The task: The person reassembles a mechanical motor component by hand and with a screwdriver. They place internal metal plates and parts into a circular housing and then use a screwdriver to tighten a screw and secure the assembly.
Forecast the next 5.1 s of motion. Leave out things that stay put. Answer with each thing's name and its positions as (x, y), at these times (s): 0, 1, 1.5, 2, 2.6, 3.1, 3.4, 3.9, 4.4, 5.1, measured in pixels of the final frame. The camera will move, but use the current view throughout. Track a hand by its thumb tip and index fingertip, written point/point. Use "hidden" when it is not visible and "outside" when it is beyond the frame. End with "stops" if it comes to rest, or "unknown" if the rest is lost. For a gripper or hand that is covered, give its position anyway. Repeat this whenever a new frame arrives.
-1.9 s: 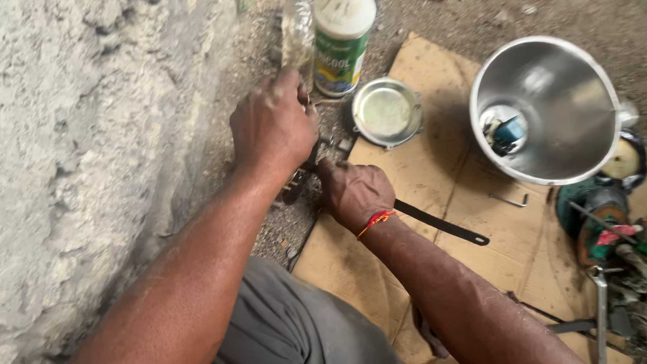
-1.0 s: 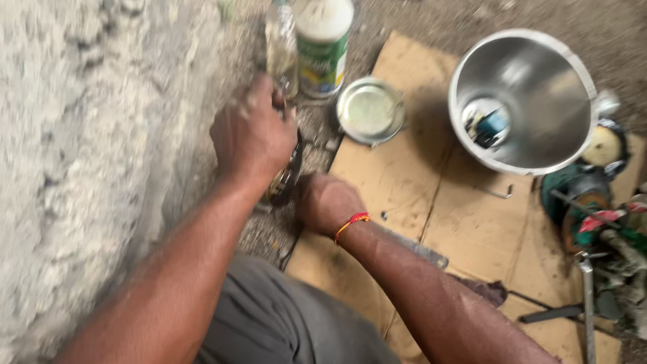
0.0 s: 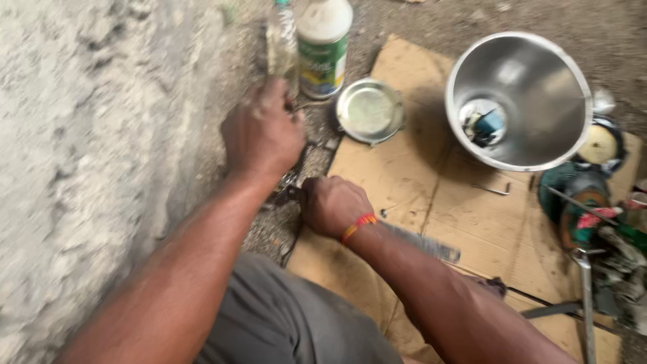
hacksaw blade: (378, 224) (376, 226) (379, 219) (381, 213) (378, 218) (387, 202) (385, 201) (378, 216) (377, 231) (364, 244)
left hand: (292, 107)/(280, 86) (294, 113)/(279, 90) (297, 114)/(284, 98) (299, 113)/(286, 94) (295, 119)/(285, 99) (291, 113)/(277, 96) (288, 117)/(276, 100) (289, 112)/(278, 98) (292, 115)/(275, 100) (293, 114)/(283, 97)
right hand: (298, 191)/(308, 197) (300, 194)/(307, 195) (294, 194)/(303, 199) (308, 192)/(310, 194) (311, 187)/(315, 187) (315, 182)/(315, 175) (317, 184)/(308, 173) (307, 188)/(305, 180) (296, 197)/(298, 196) (298, 200)/(302, 203)

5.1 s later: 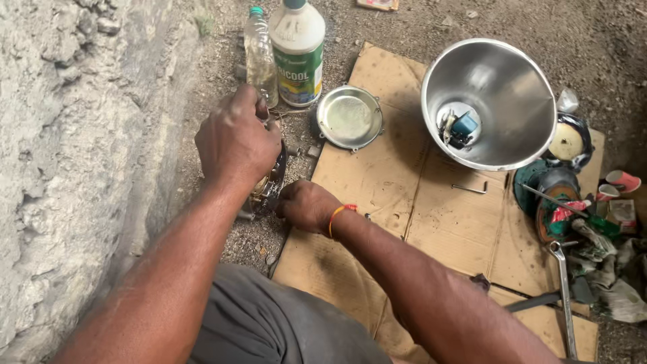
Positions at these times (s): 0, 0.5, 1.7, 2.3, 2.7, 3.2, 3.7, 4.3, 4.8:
hacksaw blade: (346, 241) (337, 251) hidden (338, 227) (279, 207) (266, 203) (273, 196) (368, 226) (267, 209)
right hand: (280, 204)/(284, 206) (264, 209)/(265, 224) (305, 175)/(294, 152) (304, 162)/(299, 162) (285, 217)/(272, 210) (282, 206)/(280, 208) (290, 203)/(287, 198) (288, 204)/(282, 194) (277, 216)/(274, 207)

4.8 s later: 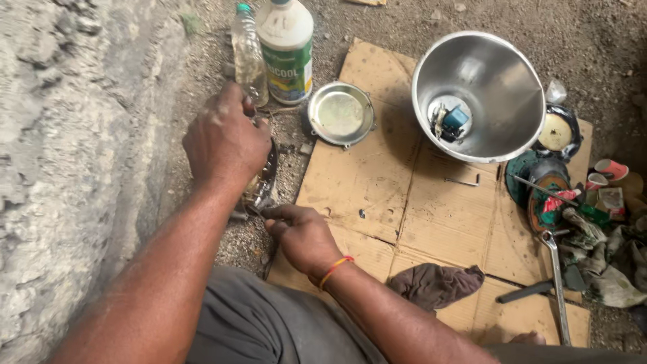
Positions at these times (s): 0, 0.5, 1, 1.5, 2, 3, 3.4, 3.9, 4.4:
hacksaw blade: (259, 212) (263, 194) (264, 205) (316, 285) (318, 281) (280, 213) (275, 208) (330, 271) (326, 273)
right hand: (269, 220)/(266, 210) (274, 210)/(269, 203) (274, 218)/(271, 205) (275, 215)/(264, 213) (274, 212)/(268, 200) (287, 226)/(283, 205) (286, 225)/(290, 207) (291, 219)/(288, 206) (280, 211)/(273, 200)

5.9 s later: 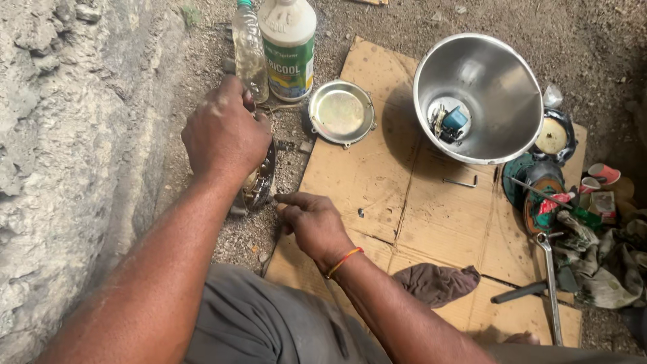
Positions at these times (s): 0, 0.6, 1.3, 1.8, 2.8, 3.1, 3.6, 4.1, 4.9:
hacksaw blade: (321, 269) (319, 258) (324, 257) (361, 198) (348, 196) (346, 194) (356, 211) (347, 220) (350, 211)
round dark motor housing: (255, 176) (254, 174) (252, 178) (252, 179) (245, 178) (246, 178) (255, 178) (253, 169) (241, 168)
left hand: (257, 119)/(239, 100) (253, 116)/(239, 93) (252, 117)/(235, 86) (255, 122)/(238, 94) (255, 119)/(234, 88) (252, 117)/(237, 87) (257, 116)/(244, 95) (253, 115)/(236, 99) (239, 115)/(222, 98)
right hand: (282, 203)/(276, 197) (288, 184)/(280, 188) (294, 194)/(290, 191) (291, 171)/(298, 172) (278, 187)/(276, 185) (277, 182)/(272, 181) (283, 178)/(291, 179) (268, 192)/(275, 189) (279, 184)/(282, 183)

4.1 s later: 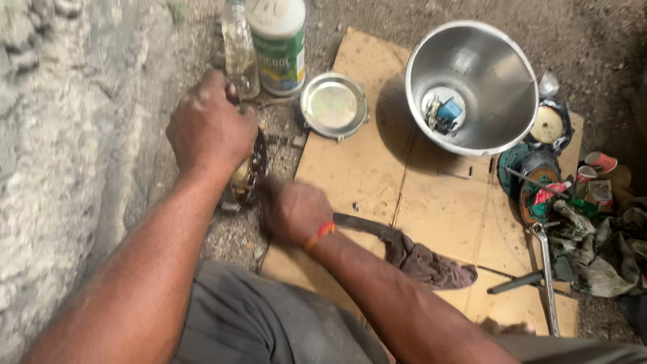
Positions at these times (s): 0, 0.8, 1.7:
hacksaw blade: (342, 219) (345, 211) (254, 198)
left hand: (243, 115)/(226, 98) (229, 115)/(211, 98) (229, 116)/(211, 105)
right hand: (261, 193)/(267, 190) (272, 185)/(275, 183) (258, 200)/(265, 197)

